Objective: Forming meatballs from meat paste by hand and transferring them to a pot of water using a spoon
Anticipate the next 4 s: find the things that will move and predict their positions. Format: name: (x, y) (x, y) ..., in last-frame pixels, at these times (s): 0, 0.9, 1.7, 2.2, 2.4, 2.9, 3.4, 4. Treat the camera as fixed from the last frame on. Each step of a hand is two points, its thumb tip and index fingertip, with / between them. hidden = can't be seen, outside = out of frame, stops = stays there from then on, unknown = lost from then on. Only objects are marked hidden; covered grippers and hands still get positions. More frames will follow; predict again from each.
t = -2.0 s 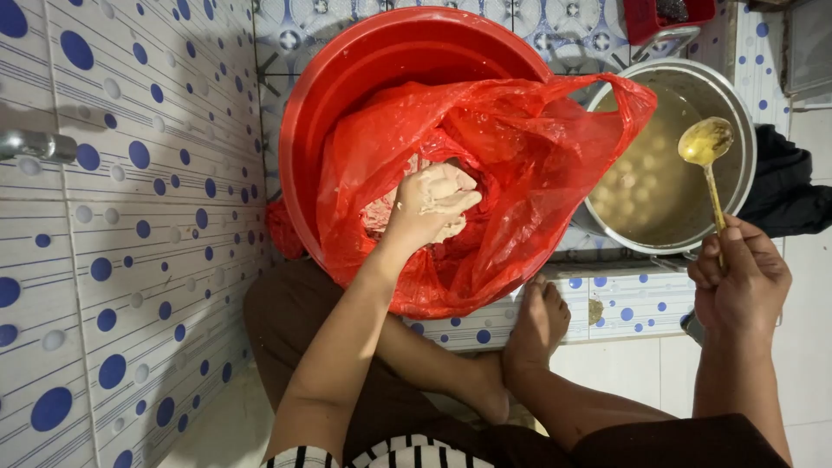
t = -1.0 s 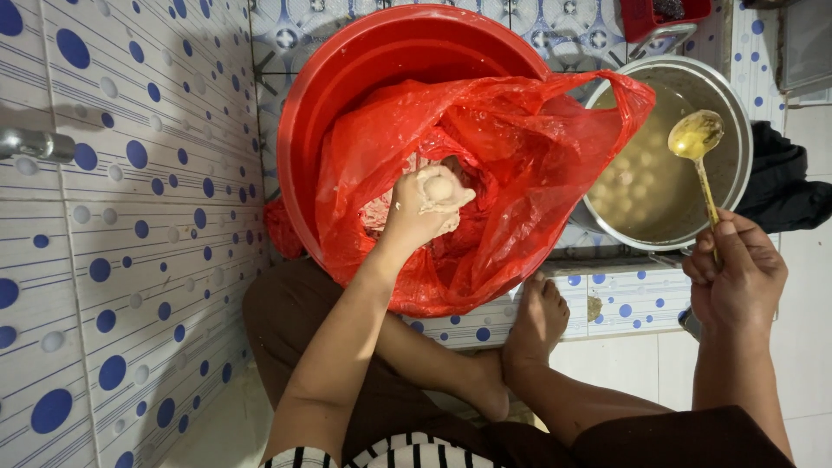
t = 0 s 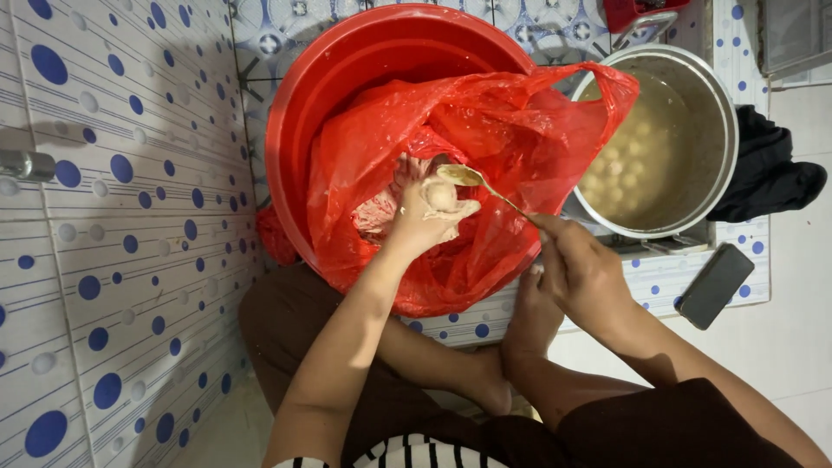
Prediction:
gold spoon: (486, 186) (489, 208) (630, 163) (630, 158) (629, 161) (634, 170) (653, 171) (720, 165)
handful of meat paste: (439, 208) (435, 200) (415, 181) (409, 184) (393, 202) (394, 203) (431, 195) (426, 193)
pale meatball: (441, 195) (461, 201) (613, 146) hidden hidden hidden hidden hidden
left hand: (462, 207)/(461, 200) (458, 201)/(453, 197) (433, 181)/(425, 184) (423, 197)/(421, 179) (409, 213)/(396, 190) (406, 208)/(393, 203) (436, 173)/(436, 195) (441, 193)/(431, 170)
right hand: (550, 234)/(534, 219) (543, 236)/(527, 235) (655, 198)/(647, 193) (652, 200)/(644, 190) (652, 203)/(645, 193) (658, 212)/(651, 201) (676, 219)/(668, 209) (742, 224)/(731, 212)

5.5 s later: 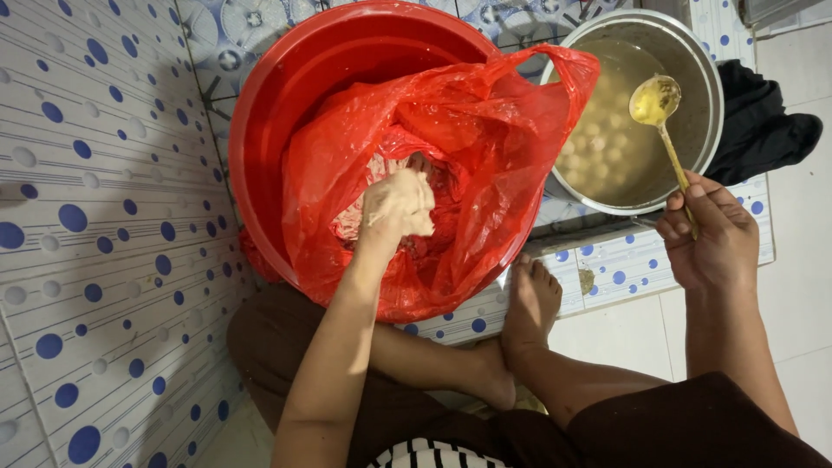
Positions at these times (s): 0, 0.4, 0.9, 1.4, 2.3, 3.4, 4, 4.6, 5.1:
gold spoon: (662, 126) (660, 127) (657, 124) (654, 121) (474, 183) (494, 206) (637, 176) (685, 133) (487, 221)
handful of meat paste: (406, 199) (406, 209) (404, 200) (405, 216) (424, 215) (420, 199) (403, 193) (406, 204) (411, 215)
pale meatball: hidden (402, 193) (401, 195) (399, 197) (423, 199) (465, 197) (618, 159) hidden hidden
left hand: (422, 192)/(423, 196) (429, 203)/(425, 197) (423, 192)/(421, 199) (432, 206)/(405, 215) (457, 205)/(441, 210) (433, 198)/(427, 204) (427, 193)/(416, 204) (443, 199)/(422, 203) (414, 178)/(401, 192)
right hand: (697, 186)/(680, 169) (695, 186)/(680, 170) (696, 184)/(678, 168) (693, 184)/(675, 167) (536, 229)/(520, 212) (557, 232)/(540, 228) (664, 213)/(654, 204) (701, 203)/(693, 182) (532, 247)/(522, 239)

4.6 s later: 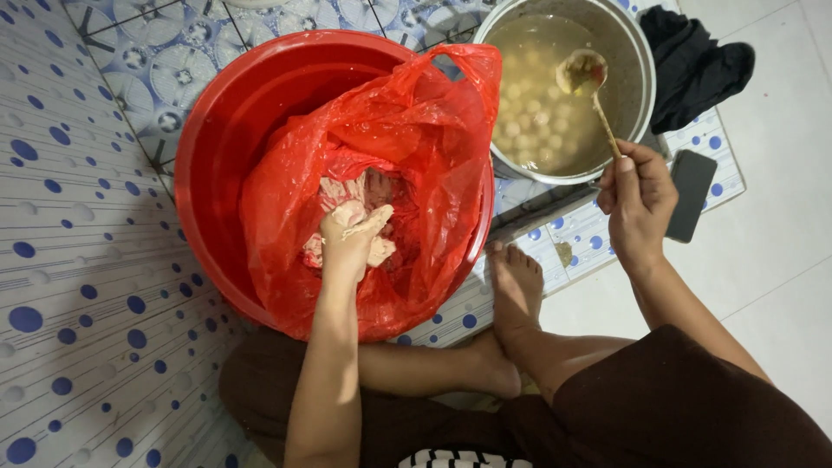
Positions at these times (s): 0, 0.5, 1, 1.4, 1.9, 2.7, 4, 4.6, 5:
gold spoon: (595, 100) (437, 226) (429, 240) (433, 245) (462, 241) (453, 223) (448, 225) (449, 221) (446, 210)
handful of meat paste: (358, 227) (365, 237) (383, 227) (367, 219) (333, 225) (322, 233) (334, 224) (341, 241) (335, 228)
pale meatball: hidden hidden hidden hidden hidden (316, 222) hidden (333, 226) (347, 225)
left hand: (392, 214)/(373, 223) (358, 201)/(349, 218) (402, 211)/(398, 207) (376, 198)/(380, 197) (347, 215)/(325, 208) (352, 213)/(334, 207) (372, 217)/(353, 210) (365, 218)/(354, 234) (367, 211)/(362, 209)
right hand: (628, 161)/(616, 143) (485, 240)/(474, 235) (478, 246)/(465, 250) (482, 249)/(470, 248) (508, 249)/(498, 249) (514, 236)/(497, 229) (509, 234)/(492, 230) (508, 232)/(493, 227) (506, 223)/(492, 219)

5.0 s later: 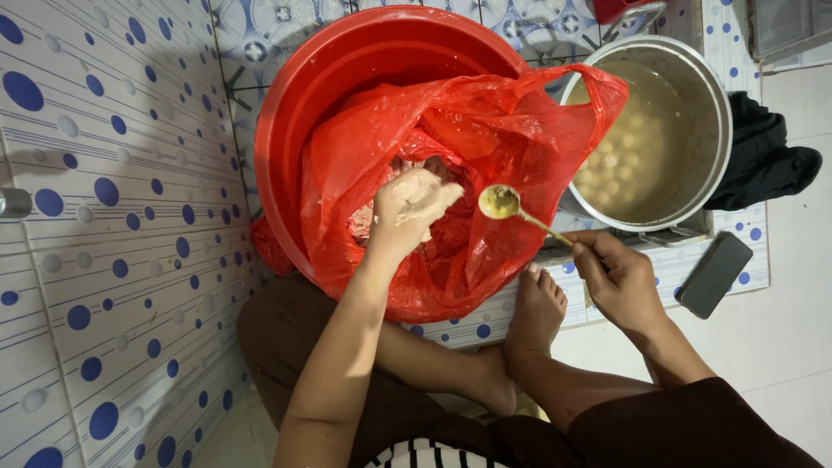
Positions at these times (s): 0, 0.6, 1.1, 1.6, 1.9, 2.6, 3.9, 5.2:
gold spoon: (523, 214) (491, 189) (481, 205) (514, 212) (654, 146) (655, 134) (484, 239) (566, 282)
handful of meat paste: (416, 195) (438, 220) (434, 214) (426, 197) (422, 191) (416, 191) (458, 210) (396, 214)
pale meatball: (423, 196) (439, 201) (444, 197) (485, 199) (640, 121) hidden hidden hidden
left hand: (453, 189)/(447, 186) (473, 210)/(460, 218) (462, 206)/(454, 203) (444, 200)/(435, 206) (445, 200)/(435, 207) (440, 198)/(430, 205) (485, 206)/(483, 198) (430, 217)/(416, 215)
right hand: (580, 245)/(566, 237) (551, 235)/(538, 226) (531, 247)/(520, 238) (578, 236)/(561, 231) (684, 198)/(677, 187) (676, 175)/(671, 163) (531, 260)/(513, 260) (616, 325)/(600, 318)

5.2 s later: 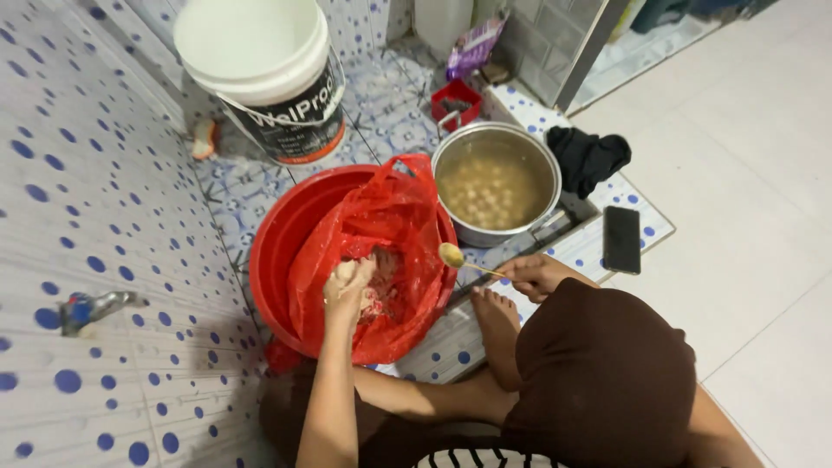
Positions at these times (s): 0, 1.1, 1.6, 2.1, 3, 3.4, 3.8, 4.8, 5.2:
gold spoon: (468, 265) (571, 241) (675, 219) (812, 190) (383, 221) (368, 242) (360, 251) (465, 142) (473, 169)
handful of meat paste: (348, 274) (307, 292) (326, 296) (334, 287) (360, 264) (365, 275) stops
pale meatball: hidden hidden (319, 282) hidden hidden (363, 267) (356, 269) (452, 132) (462, 171)
left hand: (369, 267)/(362, 271) (311, 263)/(326, 280) (353, 278)/(341, 289) (356, 271)/(356, 270) (387, 257)/(379, 251) (388, 263)/(379, 266) (380, 265)/(372, 271) (376, 270)/(372, 279) (376, 271)/(371, 282)
right hand: (513, 275)/(505, 278) (773, 269)/(759, 258) unknown

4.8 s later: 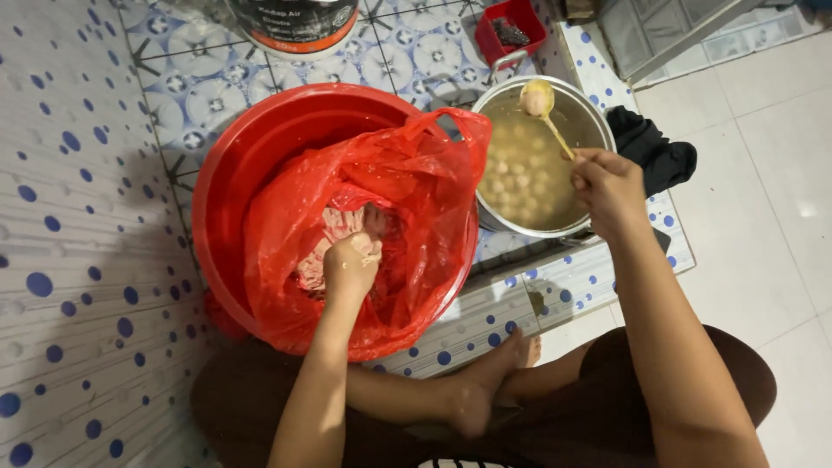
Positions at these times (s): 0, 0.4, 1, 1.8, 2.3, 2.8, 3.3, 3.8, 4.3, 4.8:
gold spoon: (547, 121) (518, 139) (523, 135) (419, 272) (404, 285) (394, 275) (397, 280) (413, 228) (428, 219) (427, 220)
handful of meat paste: (360, 248) (356, 245) (357, 249) (351, 257) (376, 265) (349, 260) (365, 265) (357, 263) (365, 265) (375, 267)
pale meatball: (534, 100) (503, 137) hidden hidden hidden hidden hidden hidden hidden hidden
left hand: (377, 245)/(370, 255) (376, 244)/(367, 258) (378, 243)/(368, 259) (380, 260)/(356, 247) (404, 260)/(405, 258) (320, 230)/(340, 240) (341, 236)/(364, 240) (365, 246)/(362, 241) (396, 263)/(375, 277) (400, 261)/(392, 254)
right hand: (578, 162)/(571, 161) (538, 161)/(534, 158) (548, 155)/(542, 153) (464, 294)/(454, 287) (443, 299)/(433, 298) (440, 304)/(429, 288) (431, 304)/(421, 286) (459, 264)/(445, 251) (471, 252)/(459, 241) (469, 252)/(457, 242)

